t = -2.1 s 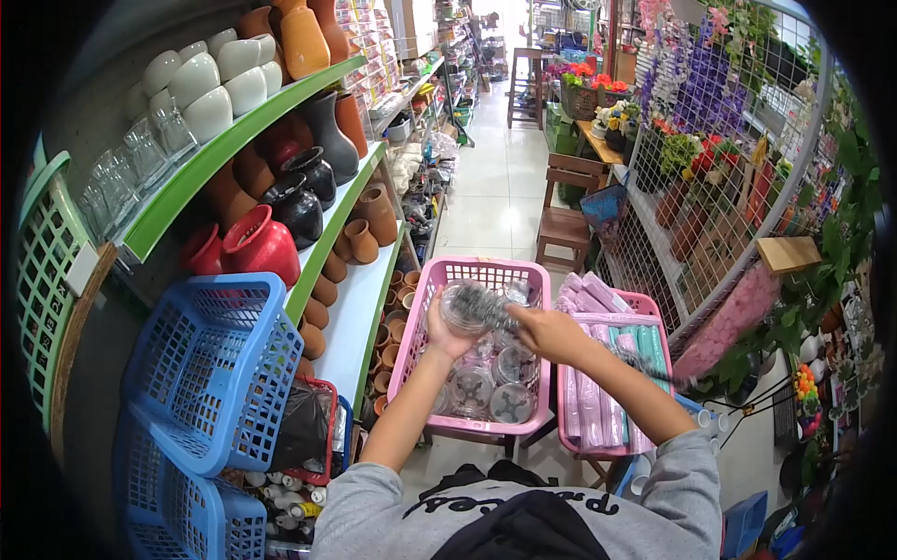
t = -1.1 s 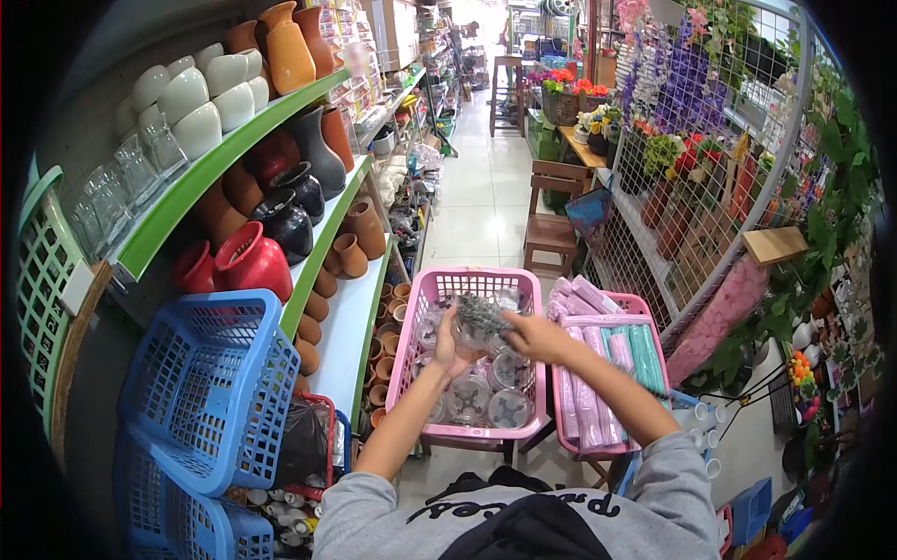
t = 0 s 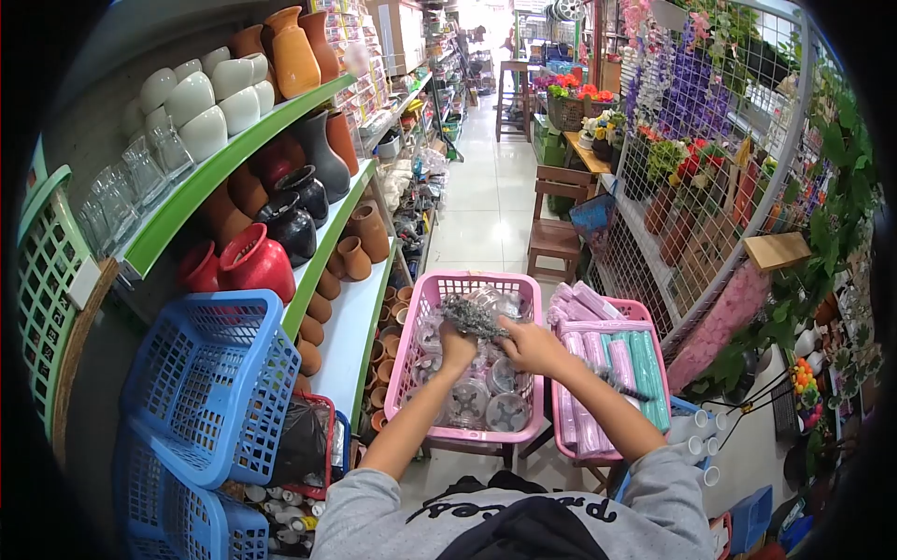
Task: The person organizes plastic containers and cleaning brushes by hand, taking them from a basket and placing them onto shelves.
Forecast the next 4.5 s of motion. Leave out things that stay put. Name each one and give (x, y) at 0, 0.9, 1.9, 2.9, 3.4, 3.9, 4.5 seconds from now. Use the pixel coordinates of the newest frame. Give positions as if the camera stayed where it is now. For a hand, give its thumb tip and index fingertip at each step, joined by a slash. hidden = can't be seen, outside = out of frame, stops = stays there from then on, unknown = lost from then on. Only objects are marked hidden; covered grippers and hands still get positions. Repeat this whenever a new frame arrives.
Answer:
grey fluffy duster: (544, 351) (545, 346) (530, 321) (529, 336) (585, 337) (553, 336) (531, 341)
round clear plastic container: (467, 318) (478, 310) (464, 308) (454, 287) (460, 295) (458, 299) (474, 314)
left hand: (472, 329)/(474, 310) (472, 311)/(467, 296) (471, 317)/(467, 299) (454, 289)/(451, 281) (442, 295)/(437, 285) (433, 299)/(454, 289) (442, 299)/(487, 292)
right hand: (500, 340)/(495, 321) (513, 315)/(514, 302) (509, 315)/(512, 298) (513, 330)/(514, 303) (530, 330)/(525, 313) (518, 312)/(516, 295) (499, 328)/(499, 303)

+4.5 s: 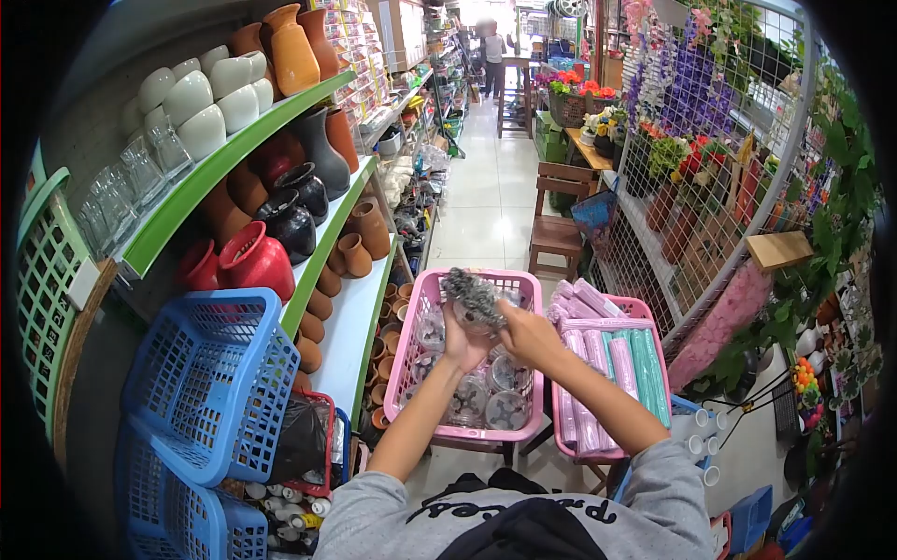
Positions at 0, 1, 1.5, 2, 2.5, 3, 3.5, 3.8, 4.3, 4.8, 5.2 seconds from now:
grey fluffy duster: (530, 340) (583, 340) (606, 367) stops
round clear plastic container: (474, 312) (482, 318) (499, 324) (491, 325) (482, 327) (471, 334) (468, 330) (468, 332) (476, 327) (443, 375) (396, 518)
round clear plastic container: (513, 335) (513, 335) (513, 335) (513, 334) (512, 333) (512, 332) (510, 333) (525, 319) (532, 311) (505, 349) (457, 475)
left hand: (441, 297)/(486, 290) (452, 305)/(492, 307) (473, 311)/(511, 315) (466, 310)/(506, 308) (492, 361)/(468, 305) (489, 358)/(459, 317) (484, 350)/(458, 318) (485, 356)/(453, 316) (499, 354)/(458, 305) (474, 400)/(417, 350) (437, 535)/(358, 497)
right hand: (498, 326)/(499, 301) (567, 325)/(574, 306) (575, 349)/(581, 321) (492, 357)/(509, 295) (481, 353)/(494, 298) (514, 351)/(519, 316) (518, 358)/(522, 314) (523, 346)/(536, 291) (528, 345)/(545, 277) (507, 389)/(514, 301) (471, 518)/(449, 437)

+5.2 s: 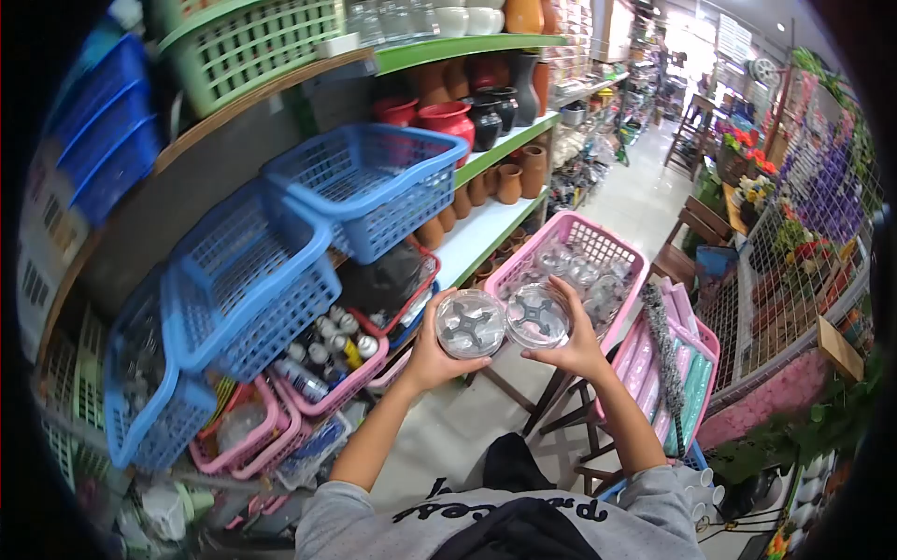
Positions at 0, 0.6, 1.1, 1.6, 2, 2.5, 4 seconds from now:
round clear plastic container: (469, 323) (308, 484) (255, 530) (154, 510) (123, 452) (101, 390) (108, 389)
round clear plastic container: (538, 316) (401, 434) (278, 513) (152, 492) (94, 420) (126, 377) (164, 373)
left hand: (489, 361)/(453, 290) (344, 512)/(280, 457) (292, 550)/(224, 507) (185, 534)/(133, 487) unknown

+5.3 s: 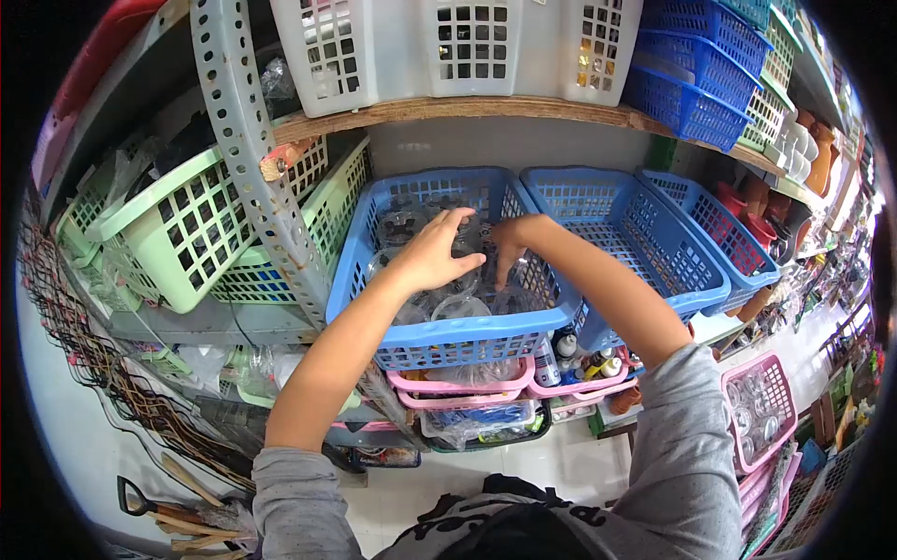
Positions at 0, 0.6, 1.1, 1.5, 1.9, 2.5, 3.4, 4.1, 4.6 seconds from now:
left hand: (480, 260)/(469, 209) (481, 261)/(472, 212) (478, 263)/(468, 218) (469, 272)/(459, 233) (468, 279)/(458, 243) stops
right hand: (501, 292)/(501, 254) (505, 286)/(502, 251) (510, 261)/(495, 247) (502, 258)/(501, 251) (501, 256)/(504, 258) (499, 256)/(498, 250) (491, 255)/(498, 246) (512, 289)/(504, 254) (497, 298)/(495, 262)

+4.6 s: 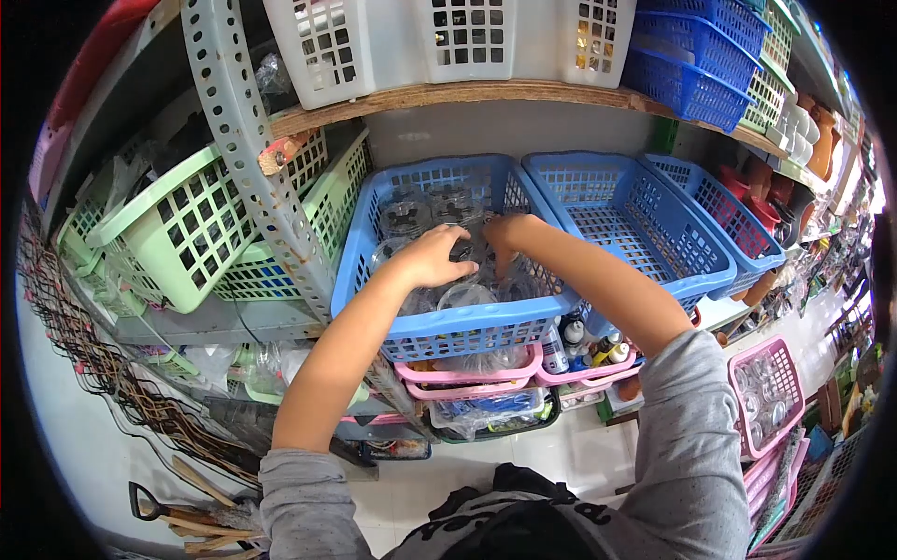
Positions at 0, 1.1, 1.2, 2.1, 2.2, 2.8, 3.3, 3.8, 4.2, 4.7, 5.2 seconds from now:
left hand: (473, 271)/(465, 236) (471, 273)/(460, 238) (472, 272)/(460, 236) (532, 360)/(527, 323) (546, 425)/(540, 398) (463, 507)/(453, 502) (548, 461)/(540, 458) (715, 442)/(716, 440) (782, 414)/(784, 406) (771, 423)/(775, 401) (773, 412)/(768, 411)
right hand: (503, 285)/(499, 249) (508, 292)/(520, 264) (504, 291)/(519, 264) (567, 355)/(568, 327) (591, 417)/(600, 399) outside outside (712, 489)/(711, 488) (784, 432)/(791, 426) (769, 434)/(779, 426) (769, 434)/(778, 427)

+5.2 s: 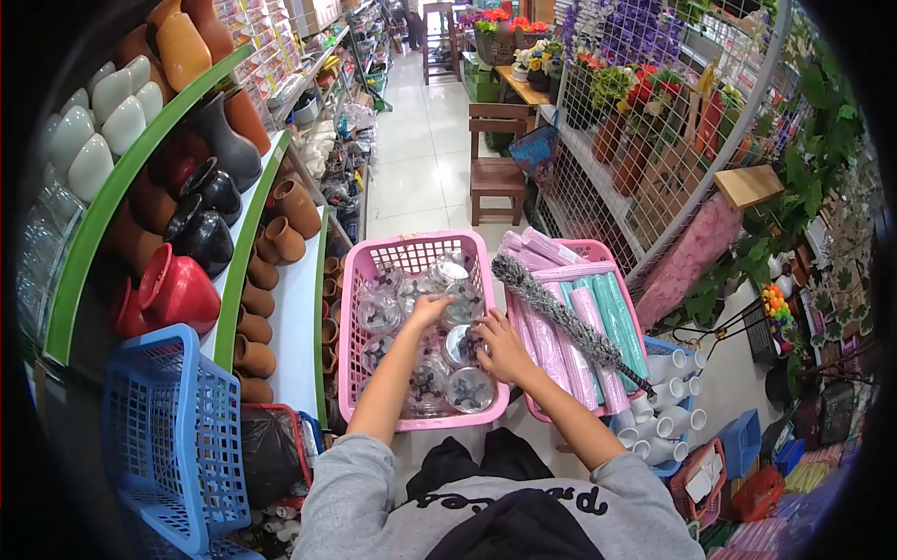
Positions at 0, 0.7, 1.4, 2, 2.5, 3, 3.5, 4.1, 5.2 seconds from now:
grey fluffy duster: (569, 321) (569, 321) (581, 330) (549, 293) (483, 325) (487, 318) (471, 325) (472, 314) (463, 334)
round clear plastic container: (460, 304) (451, 302) (510, 302) (441, 293) (390, 310) stops
left hand: (454, 299)/(449, 299) (420, 301)/(431, 297) (528, 330)/(497, 275) (464, 317)/(420, 270) (415, 332)/(366, 291) (410, 332)/(364, 293) (386, 305)/(378, 290) (372, 304)/(384, 286) (373, 294)/(399, 281)
right hand: (481, 351)/(477, 330) (476, 288)/(464, 280) (544, 293)/(536, 287) (527, 297)/(525, 264) (455, 328)/(441, 299) (464, 326)/(448, 296) (450, 333)/(433, 299) (457, 322)/(448, 284) (457, 348)/(428, 310)

